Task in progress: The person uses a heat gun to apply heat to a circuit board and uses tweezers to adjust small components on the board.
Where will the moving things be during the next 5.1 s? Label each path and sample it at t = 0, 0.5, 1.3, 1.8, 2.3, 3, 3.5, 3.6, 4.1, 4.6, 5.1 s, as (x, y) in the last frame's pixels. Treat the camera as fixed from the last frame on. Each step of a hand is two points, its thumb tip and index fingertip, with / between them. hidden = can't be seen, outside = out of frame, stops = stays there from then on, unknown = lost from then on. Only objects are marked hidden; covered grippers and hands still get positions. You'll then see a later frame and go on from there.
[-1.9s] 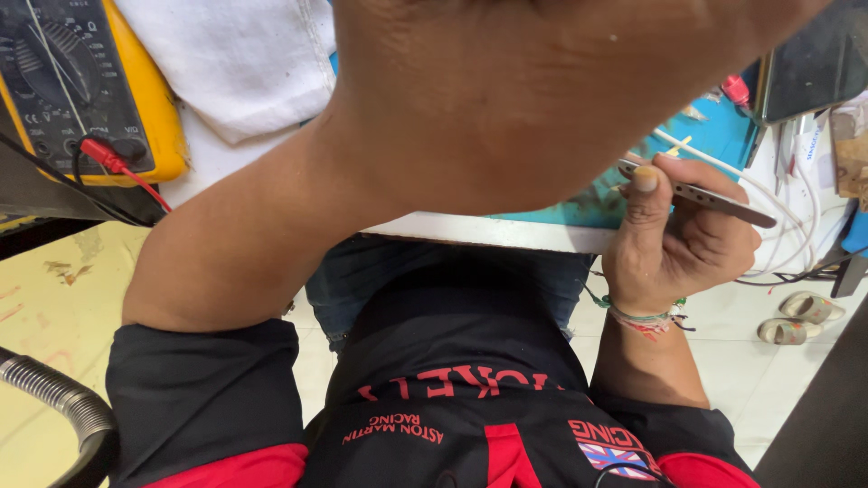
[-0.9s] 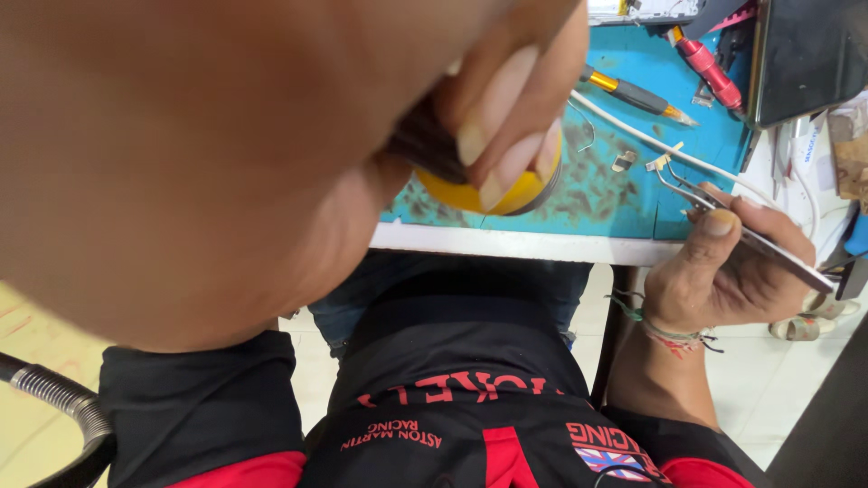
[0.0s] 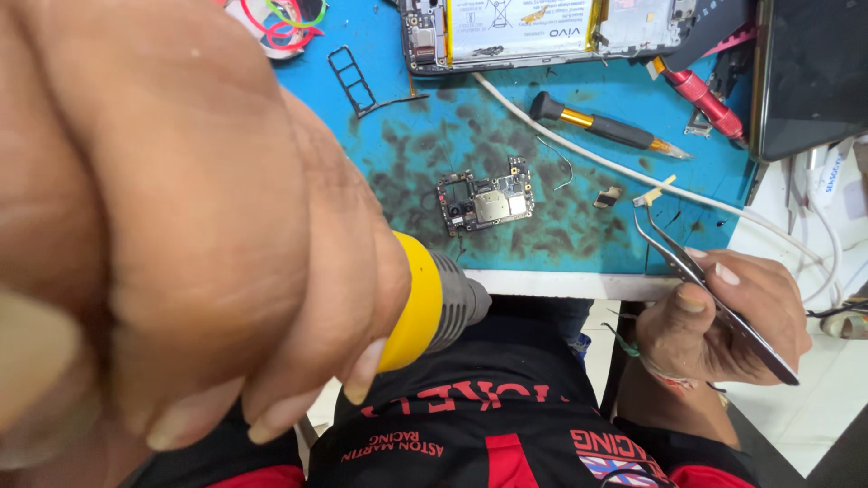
yellow and black heat gun: (420, 301) (421, 310) (195, 459) outside outside hidden hidden hidden hidden hidden hidden
curved metal tweezers: (715, 301) (710, 300) (730, 284) (748, 316) (731, 307) (732, 286) (711, 279) stops
phone circuit board: (486, 202) (486, 202) (486, 202) (486, 202) (486, 202) (486, 202) (486, 199) (487, 189) (482, 175) stops
right hand: (689, 288)/(720, 270) (684, 288)/(716, 269) (704, 265)/(738, 247) (726, 304)/(751, 280) (702, 283)/(730, 263) (706, 267)/(738, 246) (693, 261)/(720, 249) (693, 264)/(720, 252) (687, 269)/(717, 256) (682, 266)/(712, 253) (682, 264)/(712, 252)

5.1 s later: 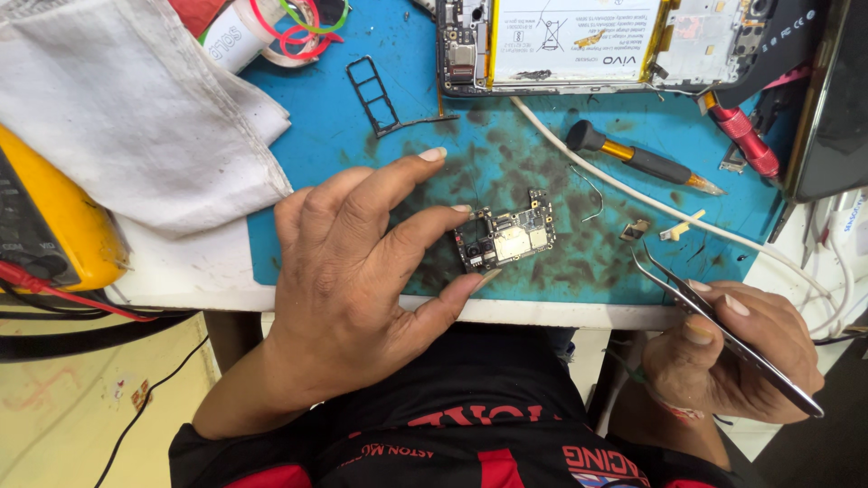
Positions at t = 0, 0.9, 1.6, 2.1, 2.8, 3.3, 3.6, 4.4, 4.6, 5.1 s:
curved metal tweezers: (727, 335) (725, 334) (728, 338) (697, 318) (622, 289) (615, 289) stops
left hand: (476, 281)/(455, 212) (477, 289)/(454, 211) (476, 285)/(451, 208) (466, 285)/(446, 211) (455, 272)/(442, 209) (457, 273)/(445, 210) (458, 275)/(446, 212) (458, 274)/(446, 212) (458, 274)/(447, 211) (465, 294)/(444, 211)
right hand: (700, 312)/(730, 298) (701, 315)/(728, 299) (703, 323)/(743, 313) (688, 320)/(720, 305) (607, 270)/(621, 273) (599, 269)/(612, 272) (601, 269)/(618, 268) (598, 270)/(614, 270) (600, 270)/(616, 269) (600, 275)/(623, 273)

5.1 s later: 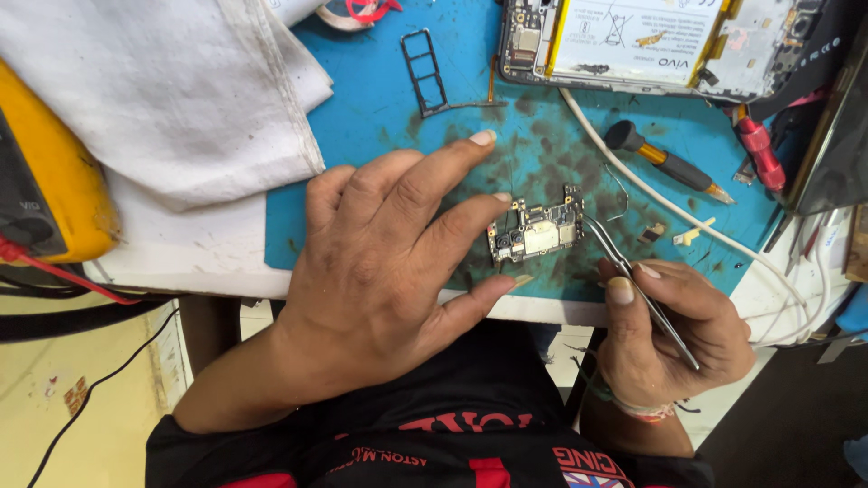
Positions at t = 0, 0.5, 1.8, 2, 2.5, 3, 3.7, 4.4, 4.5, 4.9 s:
curved metal tweezers: (643, 293) (649, 290) (648, 280) (648, 281) (645, 279) (641, 281) (654, 287) (701, 315) (699, 331) hidden
left hand: (507, 288)/(495, 202) (506, 273)/(496, 200) (507, 273)/(496, 192) (507, 274)/(496, 193) (503, 272)/(495, 196) (505, 270)/(494, 196) (503, 277)/(490, 206) (60, 223)/(23, 214) (4, 233)/outside outside
right hand: (627, 275)/(651, 274) (628, 273)/(653, 272) (631, 268)/(655, 267) (631, 270)/(659, 264) (630, 268)/(658, 266) (623, 264)/(653, 264) (640, 268)/(674, 265) (692, 305)/(712, 303) (684, 319)/(705, 310) outside

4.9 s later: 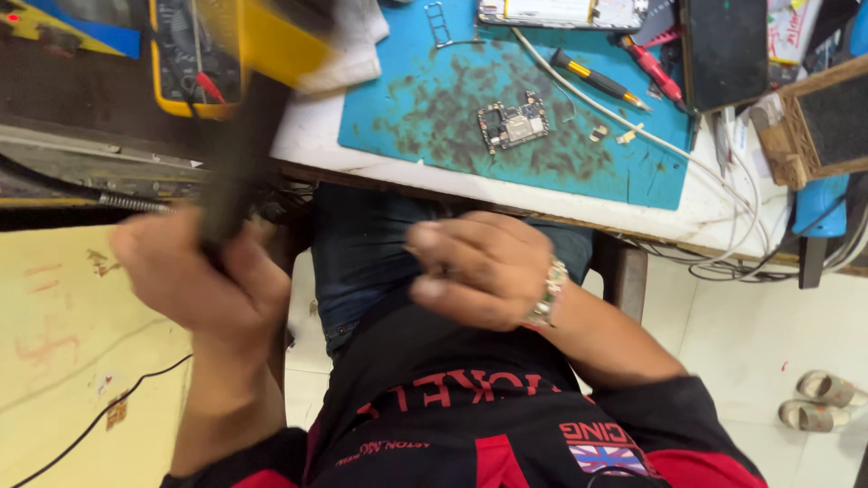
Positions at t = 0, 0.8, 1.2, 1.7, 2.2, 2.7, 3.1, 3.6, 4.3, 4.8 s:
yellow and black heat gun: (278, 47) (423, 101) (509, 1) hidden hidden hidden hidden hidden hidden hidden
curved metal tweezers: hidden hidden (609, 162) (586, 161) (626, 190) (605, 169) stops
left hand: (239, 221)/(209, 205) (334, 248)/(319, 166) (408, 59)/(414, 42) (551, 14)/(521, 12) (558, 24)/(529, 21) (562, 36)/(535, 33) (564, 42)/(540, 39) (572, 46)/(550, 39) (571, 44)/(550, 36) (544, 32)/(528, 22)
right hand: (429, 265)/(428, 272) (490, 249)/(484, 235) (590, 165)/(612, 136) (572, 153)/(585, 143) (589, 162)/(599, 174) (585, 154)/(596, 149) (587, 153)/(596, 150) (584, 156)/(598, 150) (584, 154)/(596, 152) (589, 156)/(601, 157)

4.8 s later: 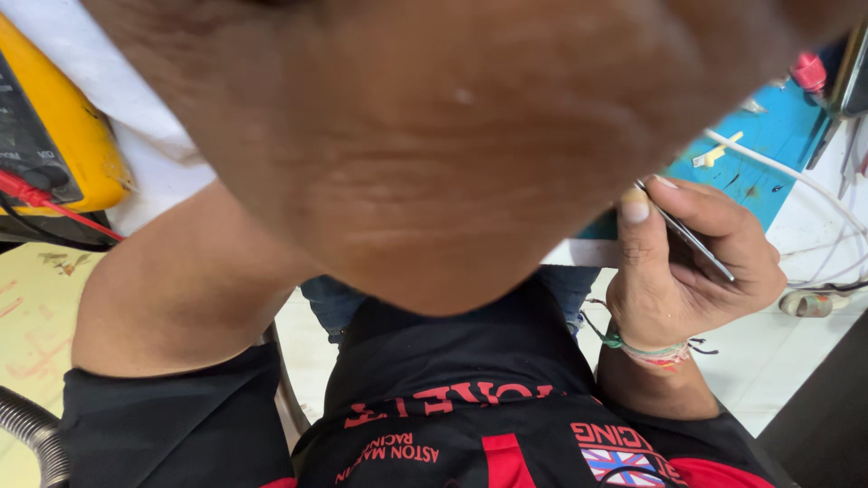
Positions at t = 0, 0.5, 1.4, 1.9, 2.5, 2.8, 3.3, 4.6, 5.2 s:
yellow and black heat gun: hidden (389, 22) (356, 13) (86, 104) outside hidden hidden hidden hidden
curved metal tweezers: (667, 220) (665, 210) (650, 218) (631, 227) (650, 235) (658, 228) (639, 219) (622, 221) (623, 221)
left hand: (621, 136)/(570, 50) (50, 79)/(83, 37) outside/(41, 92) outside outside outside (340, 258)/(316, 222) (504, 188)/(485, 102) (503, 186)/(484, 101)
right hand: (638, 193)/(658, 195) (643, 195)/(667, 192) (630, 201)/(652, 199) (615, 214)/(638, 207) (629, 221)/(654, 217) (635, 214)/(660, 208) (619, 205)/(643, 194) (608, 205)/(630, 194) (609, 206)/(630, 197)

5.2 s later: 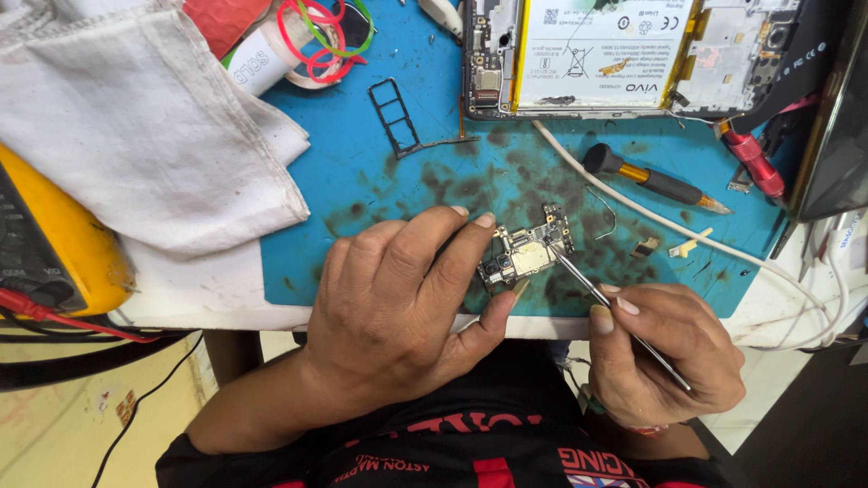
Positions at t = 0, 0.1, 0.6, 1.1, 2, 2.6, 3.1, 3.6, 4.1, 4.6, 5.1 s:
curved metal tweezers: (620, 319) (620, 318) (621, 318) (619, 320) (662, 295) (640, 298) (640, 299) (630, 298) (629, 297) (630, 298) (640, 295)
tiny black chip: hidden hidden hidden hidden (545, 235) (545, 235) (545, 235) (565, 213) stops
left hand: (502, 292)/(485, 218) (502, 290)/(485, 218) (501, 287)/(482, 221) (501, 288)/(482, 226) (502, 298)/(472, 242) (500, 296)/(466, 240) (498, 295)/(468, 240) stops
right hand: (606, 299)/(627, 298) (608, 299)/(627, 297) (606, 301)/(626, 298) (604, 301)/(625, 299) (650, 287)/(667, 283) (626, 287)/(646, 287) (625, 286)/(644, 286) (614, 283)/(628, 287) (610, 286)/(633, 285) (610, 283)/(629, 287) (622, 284)/(644, 283)

